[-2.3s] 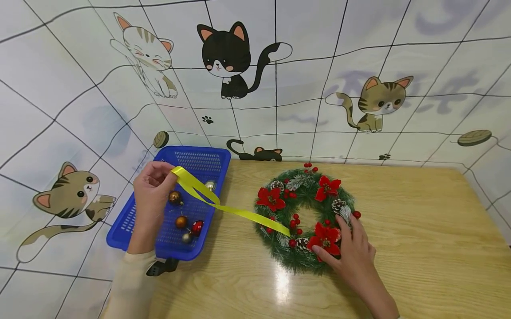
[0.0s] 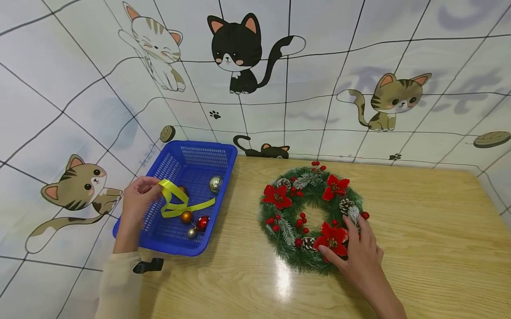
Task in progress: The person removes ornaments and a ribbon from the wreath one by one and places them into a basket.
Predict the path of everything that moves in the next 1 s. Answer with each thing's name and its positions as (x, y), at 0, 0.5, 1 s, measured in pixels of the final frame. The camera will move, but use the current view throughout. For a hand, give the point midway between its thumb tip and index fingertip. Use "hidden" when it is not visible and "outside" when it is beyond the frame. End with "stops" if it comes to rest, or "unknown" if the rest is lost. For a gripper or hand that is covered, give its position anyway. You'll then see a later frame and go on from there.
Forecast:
yellow ribbon: (180, 203) (191, 207) (184, 209)
left hand: (164, 183) (183, 194) (235, 210)

